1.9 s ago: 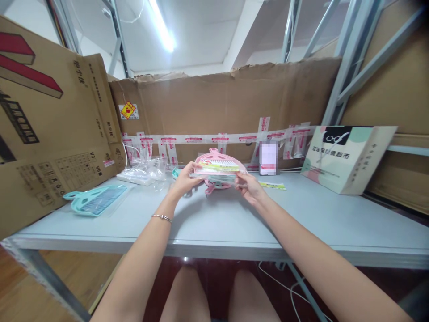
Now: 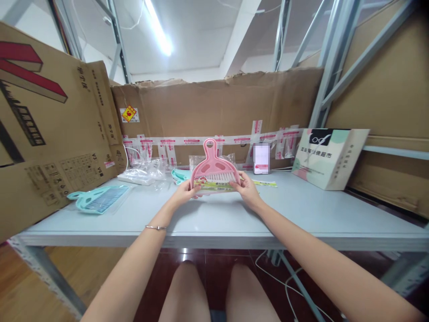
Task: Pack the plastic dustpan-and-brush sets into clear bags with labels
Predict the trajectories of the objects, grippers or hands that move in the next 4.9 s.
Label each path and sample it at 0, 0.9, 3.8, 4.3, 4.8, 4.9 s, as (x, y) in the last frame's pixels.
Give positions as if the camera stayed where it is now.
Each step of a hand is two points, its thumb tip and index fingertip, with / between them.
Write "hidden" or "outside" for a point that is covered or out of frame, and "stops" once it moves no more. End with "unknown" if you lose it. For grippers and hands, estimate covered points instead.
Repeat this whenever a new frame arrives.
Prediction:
bagged pink dustpan-and-brush set: (214, 172) (219, 176) (304, 192) stops
teal dustpan: hidden hidden (206, 190) (207, 188) (215, 187) (215, 186)
left hand: (205, 188)/(202, 183) (205, 188)/(193, 163) (200, 156)/(200, 150) (205, 158)/(205, 152) (212, 171)/(216, 172) (211, 170)/(216, 171)
right hand: (229, 183)/(232, 174) (229, 182)/(234, 164) unknown

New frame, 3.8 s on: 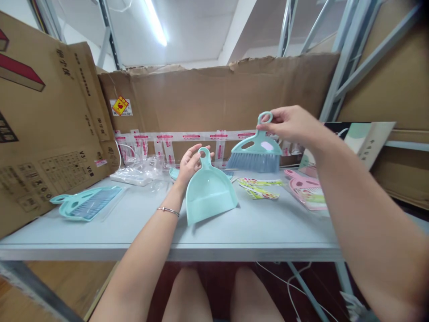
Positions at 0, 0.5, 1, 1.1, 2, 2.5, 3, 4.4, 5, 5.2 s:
teal dustpan: (210, 192) (210, 191) (219, 188) (219, 188) (224, 189) (224, 188) (224, 188) (214, 183) (211, 182) (207, 169)
teal hand brush: hidden (219, 192) (226, 189) (226, 189) (225, 188) (225, 188) (225, 187) (214, 182) (211, 180) (207, 169)
yellow-green paper label: hidden hidden hidden hidden hidden hidden hidden (256, 186) (251, 156) (239, 159)
left hand: (202, 153)/(202, 147) (207, 156)/(207, 149) (216, 170)/(220, 171) (215, 170)/(220, 170) (218, 170)/(222, 171) (217, 170)/(220, 171) (217, 170)/(219, 174) (208, 173)/(207, 174) (205, 170)/(201, 170) (201, 165)/(198, 164)

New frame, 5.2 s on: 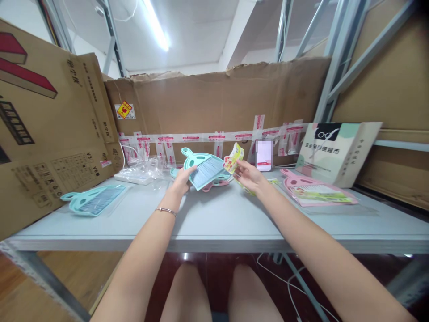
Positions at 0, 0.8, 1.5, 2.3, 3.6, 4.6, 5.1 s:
teal dustpan: (204, 168) (211, 161) (219, 166) (210, 176) (212, 178) (216, 168) (220, 166)
teal hand brush: (204, 168) (209, 159) (217, 163) (207, 173) (210, 175) (215, 166) (218, 164)
yellow-green paper label: (234, 158) (216, 165) (222, 167) (215, 174) (212, 179) (219, 173) (223, 170)
clear plastic bag: hidden hidden (153, 171) (168, 161) (190, 155) (207, 156) (217, 163)
left hand: (199, 164)/(196, 164) (211, 167)/(202, 160) (183, 156)/(181, 154) (161, 159)/(163, 159) (197, 163)/(201, 164) (209, 175)/(212, 172) (215, 173)/(205, 168)
right hand: (234, 162)/(237, 162) (216, 172)/(221, 178) (221, 170)/(224, 167) (215, 174)/(214, 173) (212, 177)/(212, 179) (217, 171)/(218, 171) (220, 170)/(221, 169)

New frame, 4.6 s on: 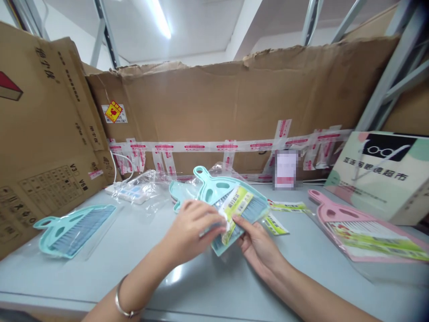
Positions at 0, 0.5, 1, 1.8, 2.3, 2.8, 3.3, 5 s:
teal dustpan: (230, 205) (235, 201) (233, 204) (224, 197) (223, 198) (232, 192) (231, 192) (325, 199)
teal hand brush: (227, 200) (232, 198) (230, 201) (224, 196) (223, 197) (232, 191) (233, 191) (328, 197)
yellow-green paper label: (233, 213) (240, 210) (237, 211) (210, 193) (208, 189) (219, 188) (220, 185) (298, 194)
clear plastic bag: (218, 192) (231, 199) (227, 201) (226, 208) (222, 210) (230, 205) (231, 192) (325, 202)
left hand: (221, 224)/(225, 219) (229, 216)/(213, 199) (222, 210)/(212, 203) (212, 201)/(209, 201) (208, 202)/(206, 204) (209, 222)/(212, 191) (209, 208)/(209, 204) (198, 201)/(196, 186)
right hand: (232, 214)/(231, 206) (237, 211)/(235, 203) (236, 211)/(235, 206) (257, 212)/(253, 197) (239, 214)/(242, 206) (251, 210)/(252, 203) (249, 228)/(249, 200) (362, 198)/(366, 196)

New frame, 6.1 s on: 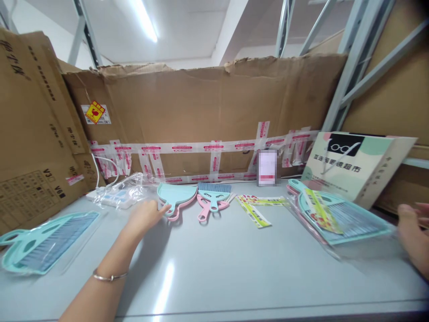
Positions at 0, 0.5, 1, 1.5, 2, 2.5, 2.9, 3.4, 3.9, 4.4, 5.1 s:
teal dustpan: (176, 194) (166, 177) (154, 214) (155, 220) (179, 227) (200, 214) (202, 216) (204, 215) (205, 217) (198, 201) (197, 188)
teal hand brush: (214, 193) (214, 193) (217, 182) (220, 170) (191, 225) (202, 214) (203, 215) (203, 215) (206, 216) (198, 199) (197, 187)
left hand: (168, 205)/(157, 217) (139, 182)/(140, 187) (136, 172)/(137, 172) (146, 173)/(150, 176) (173, 172)/(186, 176) (197, 188)/(200, 177) (196, 194)/(201, 186) (197, 196)/(202, 189) (199, 197)/(204, 190) (188, 185)/(187, 185) (186, 185)/(187, 184)

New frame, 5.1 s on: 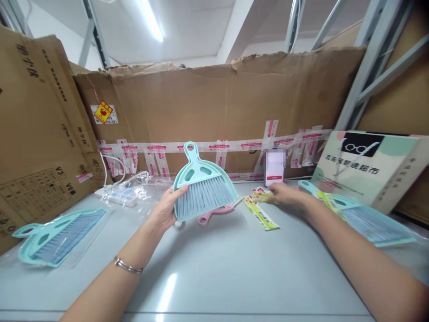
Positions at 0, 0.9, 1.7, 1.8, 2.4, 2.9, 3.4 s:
teal dustpan: (202, 188) (206, 190) (214, 188) (219, 190) (244, 188) (231, 204) (222, 219)
teal hand brush: (202, 186) (205, 187) (212, 186) (217, 188) (242, 186) (229, 202) (220, 217)
yellow-green paper label: hidden hidden (212, 189) (218, 190) (247, 186) (236, 196) (226, 208)
clear plastic bag: (144, 193) (144, 193) (144, 193) (144, 193) (146, 186) (152, 188) (167, 184)
left hand: (191, 184)/(192, 184) (206, 201)/(202, 187) (204, 194)/(204, 188) (191, 184)/(195, 181) (163, 194)/(164, 192) (171, 195)/(167, 198) (173, 184)/(175, 187)

